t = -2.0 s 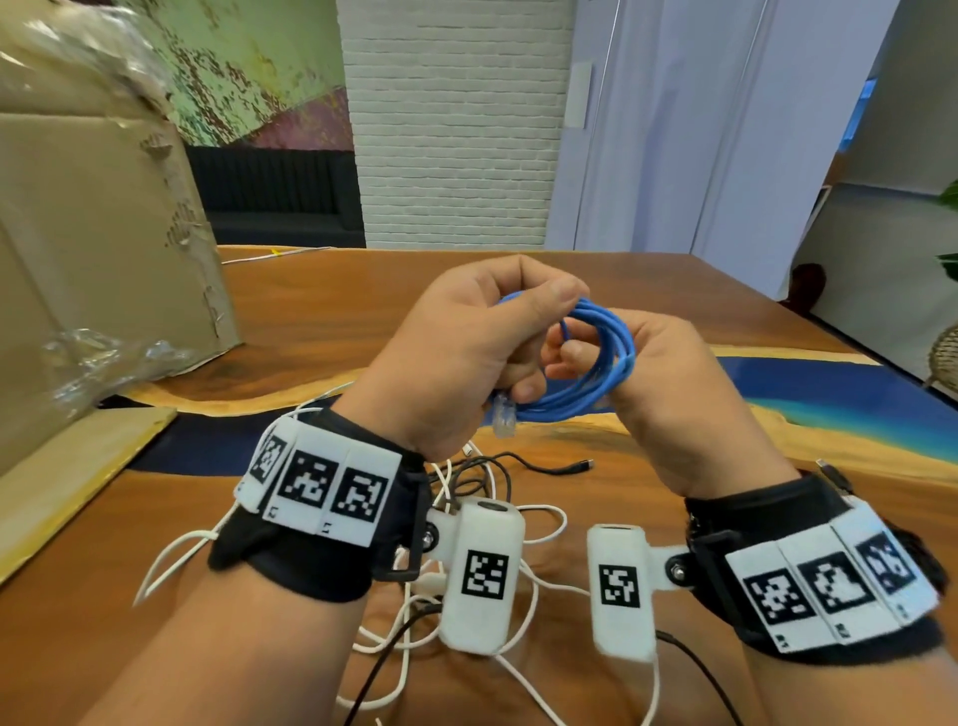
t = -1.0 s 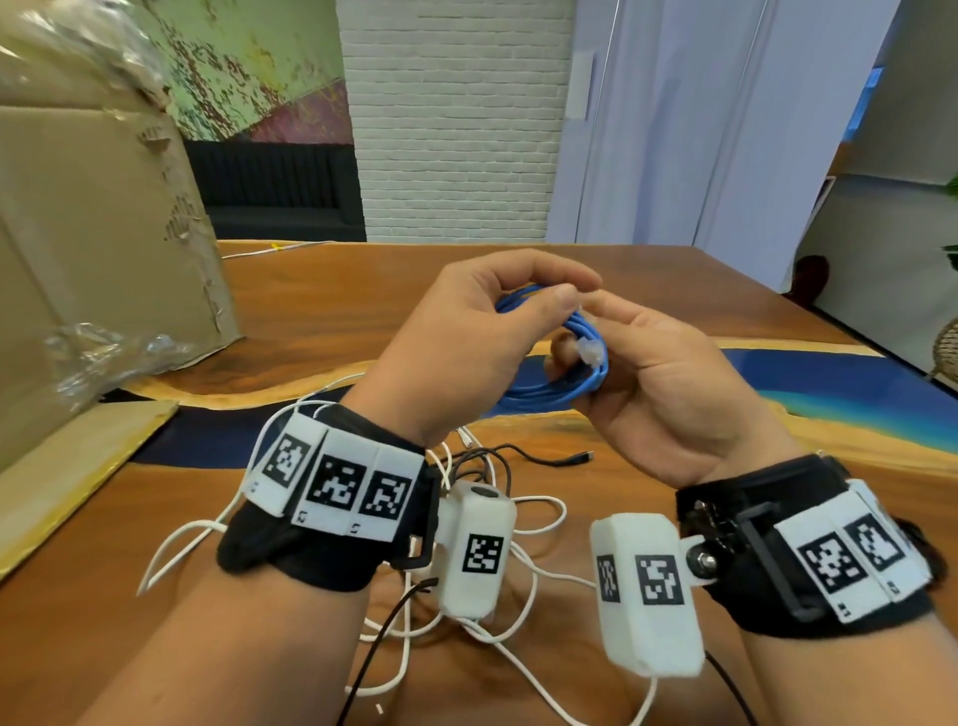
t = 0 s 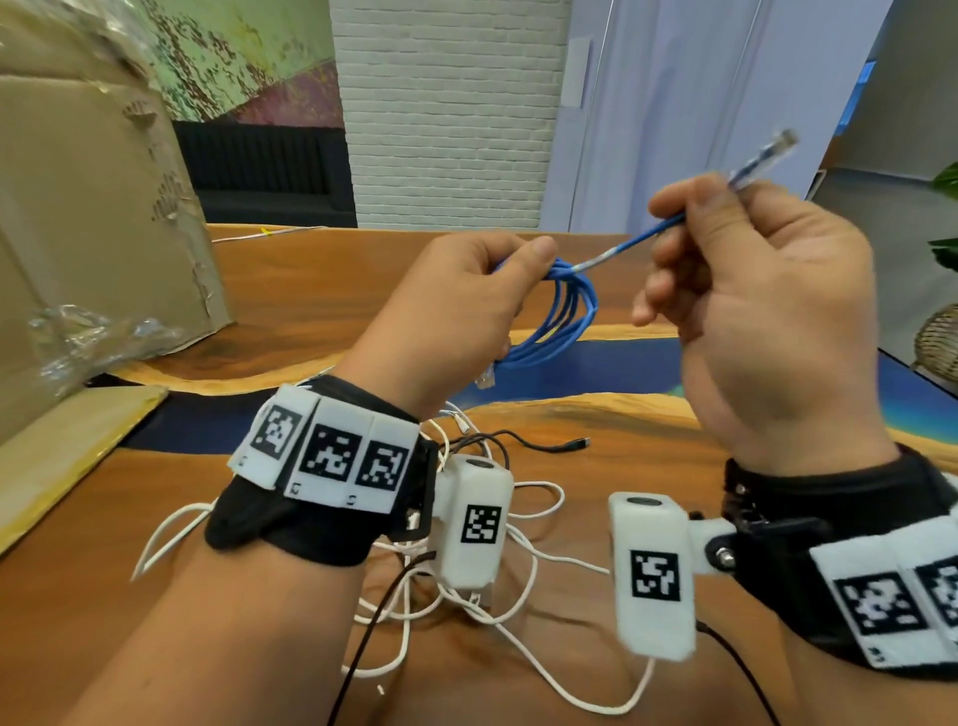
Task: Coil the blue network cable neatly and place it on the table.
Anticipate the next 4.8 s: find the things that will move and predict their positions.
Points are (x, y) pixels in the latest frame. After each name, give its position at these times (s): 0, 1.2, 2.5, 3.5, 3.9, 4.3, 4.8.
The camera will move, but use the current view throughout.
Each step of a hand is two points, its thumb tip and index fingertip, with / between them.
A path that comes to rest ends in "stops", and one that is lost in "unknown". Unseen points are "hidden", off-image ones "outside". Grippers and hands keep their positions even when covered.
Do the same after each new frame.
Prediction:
blue network cable: (551, 314) (575, 350) (535, 337) (508, 329) (525, 328) (507, 324) (504, 304)
left hand: (546, 240)/(566, 278) (592, 301)/(578, 308) (535, 268)/(534, 290) (549, 280)/(513, 283) (564, 275)/(527, 286) (541, 261)/(506, 278) (518, 227)/(487, 250)
right hand: (699, 189)/(657, 215) (607, 271)/(607, 265) (556, 298)/(564, 259) (522, 313)/(511, 293) (526, 341)/(505, 281) (533, 314)/(514, 274) (506, 335)/(558, 289)

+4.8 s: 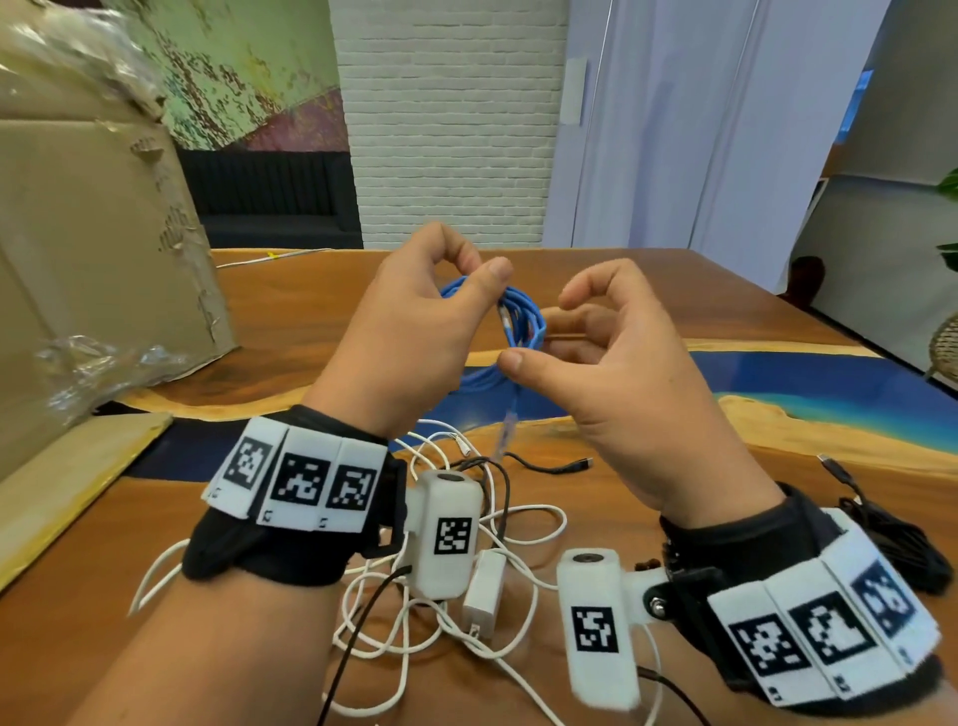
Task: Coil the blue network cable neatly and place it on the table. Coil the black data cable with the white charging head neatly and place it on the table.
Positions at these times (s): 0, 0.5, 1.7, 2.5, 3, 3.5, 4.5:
blue network cable: (497, 332) (483, 332) (492, 324) (524, 326) (527, 336) (581, 363) (773, 481)
left hand: (508, 257)/(478, 279) (496, 267)/(524, 290) (505, 234)/(521, 273) (515, 253)/(539, 272) (505, 304)/(539, 277) (517, 307)/(535, 293) (486, 281)/(507, 287)
right hand: (500, 363)/(551, 316) (568, 313)/(549, 319) (511, 328)/(503, 342) (519, 343)/(511, 287) (548, 316)/(529, 301) (602, 330)/(585, 323) (761, 447)/(791, 451)

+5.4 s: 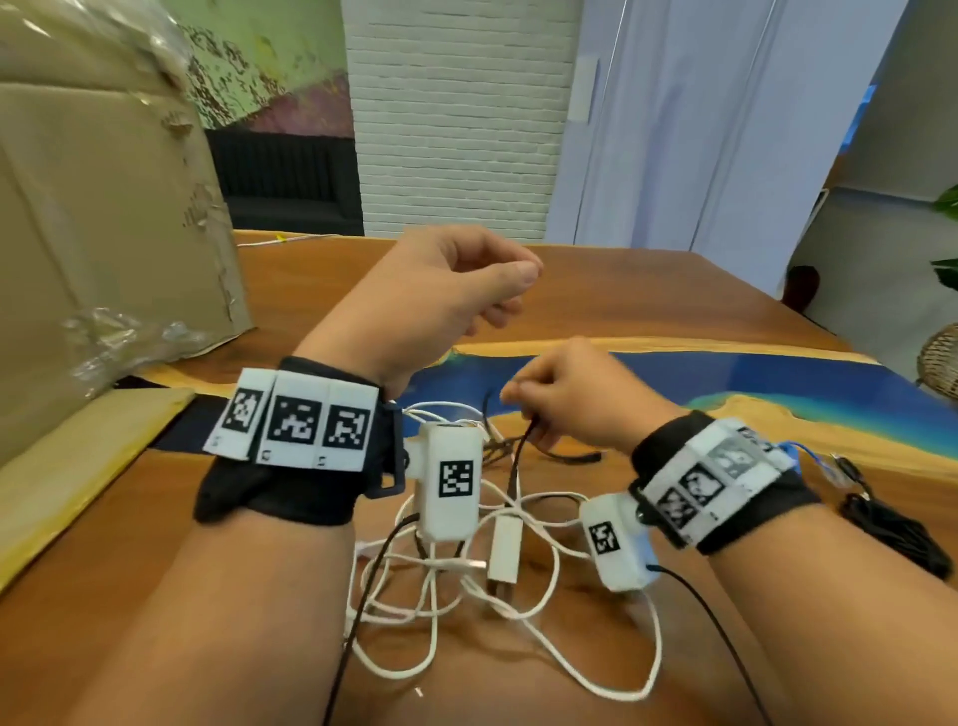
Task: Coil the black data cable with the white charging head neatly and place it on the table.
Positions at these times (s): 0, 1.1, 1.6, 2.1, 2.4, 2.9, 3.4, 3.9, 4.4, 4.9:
black cable with white charging head: (512, 457) (659, 422) (654, 447) (613, 526) (578, 584) (512, 526) (592, 589) (562, 560) (562, 523) (532, 535)
left hand: (533, 269)/(538, 270) (581, 283)/(607, 281) (640, 444)/(644, 425) (592, 451)/(592, 500) (570, 446)/(577, 499) (491, 366)/(529, 347) (588, 452)/(573, 529) (572, 483)/(592, 497) (531, 408)/(600, 410) (527, 453)/(549, 460)
right hand: (511, 389)/(513, 412) (607, 379)/(575, 421) (639, 421)/(621, 439) (599, 477)/(620, 414) (602, 466)/(581, 451) (535, 529)/(526, 588) (655, 456)/(654, 477) (561, 512)/(608, 566) (607, 460)/(579, 462) (544, 510)/(535, 527)

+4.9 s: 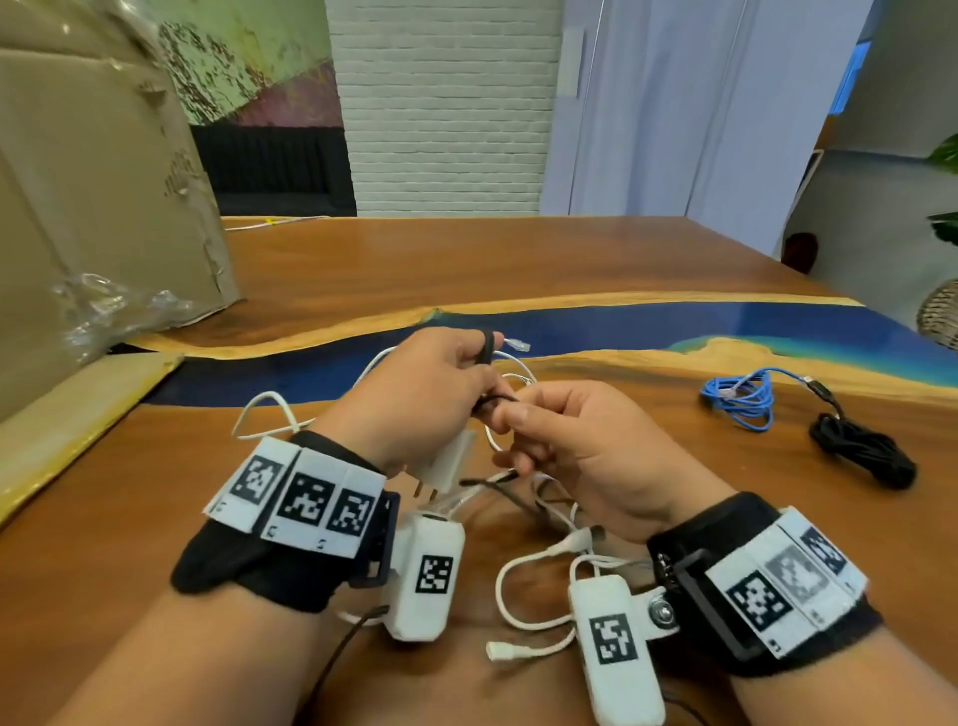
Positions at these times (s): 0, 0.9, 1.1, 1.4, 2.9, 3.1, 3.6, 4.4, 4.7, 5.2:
black cable with white charging head: (479, 412) (407, 303) (405, 315) (463, 359) (440, 374) (502, 399) (528, 399) (533, 379) (525, 377) (524, 379)
left hand: (491, 369)/(514, 375) (297, 253)/(323, 262) (328, 251)/(348, 264) (434, 284)/(456, 310) (433, 302)/(444, 285) (524, 352)/(563, 402) (528, 324)/(524, 378) (525, 321)/(524, 375) (539, 339)/(534, 372) (524, 328)/(526, 334)
right hand: (506, 416)/(497, 431) (573, 350)/(554, 372) (594, 329)/(551, 376) (500, 401)/(480, 425) (545, 378)/(514, 402) (590, 334)/(569, 355) (537, 363)/(519, 378) (531, 388)/(538, 389) (550, 376)/(553, 339) (567, 358)/(557, 335)

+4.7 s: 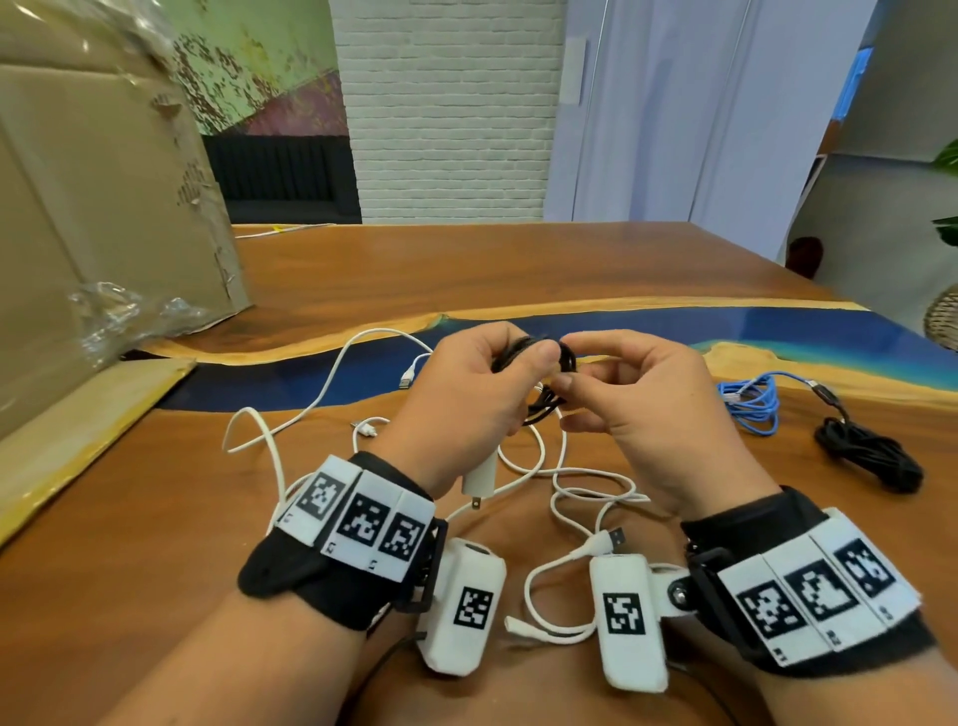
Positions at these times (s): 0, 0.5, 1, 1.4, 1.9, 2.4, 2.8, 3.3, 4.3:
black cable with white charging head: (533, 382) (531, 384) (519, 389) (510, 377) (523, 382) (533, 373) (533, 380) (538, 383) (514, 361)
left hand: (546, 345)/(542, 377) (532, 333)/(534, 339) (513, 330)/(526, 340) (503, 315)/(502, 339) (522, 327)/(527, 339) (517, 329)/(525, 340) (519, 339)/(517, 330) (525, 338)/(535, 299) (501, 322)/(535, 295)
right hand: (557, 381)/(560, 345) (574, 362)/(564, 340) (570, 371)/(548, 350) (561, 363)/(550, 359) (534, 368)/(517, 357) (564, 350)/(569, 291) (537, 391)/(564, 314) (542, 380)/(541, 338) (563, 384)/(563, 383)

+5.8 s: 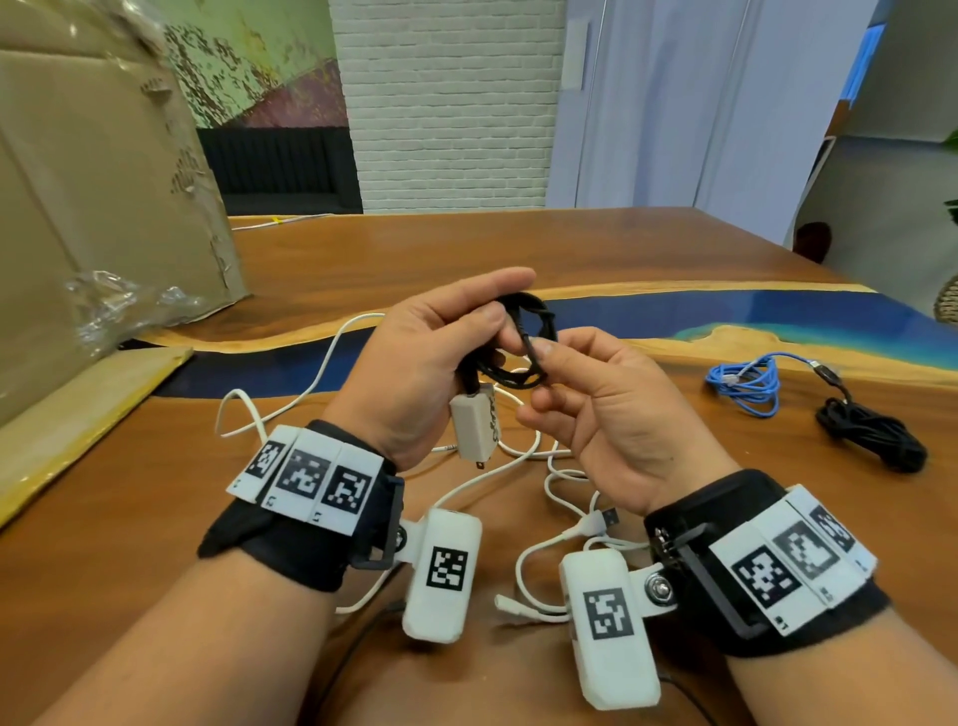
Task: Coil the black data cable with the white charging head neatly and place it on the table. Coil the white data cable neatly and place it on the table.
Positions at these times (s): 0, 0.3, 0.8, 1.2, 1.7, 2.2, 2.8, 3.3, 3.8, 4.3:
black cable with white charging head: (509, 347) (530, 365) (485, 328) (514, 331) (512, 343) (514, 344) (529, 351) (831, 460) (824, 449) hidden
white data cable: (572, 527) (572, 527) (572, 527) (572, 527) (572, 527) (572, 527) (572, 527) (572, 527) (572, 527) (599, 526)
left hand: (500, 308)/(532, 276) (515, 336)/(553, 326) (465, 294)/(478, 258) (488, 308)/(503, 275) (498, 319)/(510, 285) (494, 322)/(509, 290) (491, 312)/(506, 287) (450, 307)/(472, 311) (435, 296)/(451, 306) (456, 320)/(477, 327)
right hand: (535, 348)/(542, 339) (527, 384)/(530, 340) (557, 352)/(570, 342) (554, 361)/(547, 349) (536, 359)/(534, 324) (547, 360)/(533, 324) (531, 355)/(512, 344) (821, 450)/(830, 461) (832, 419)/(856, 409) (630, 554)/(561, 485)

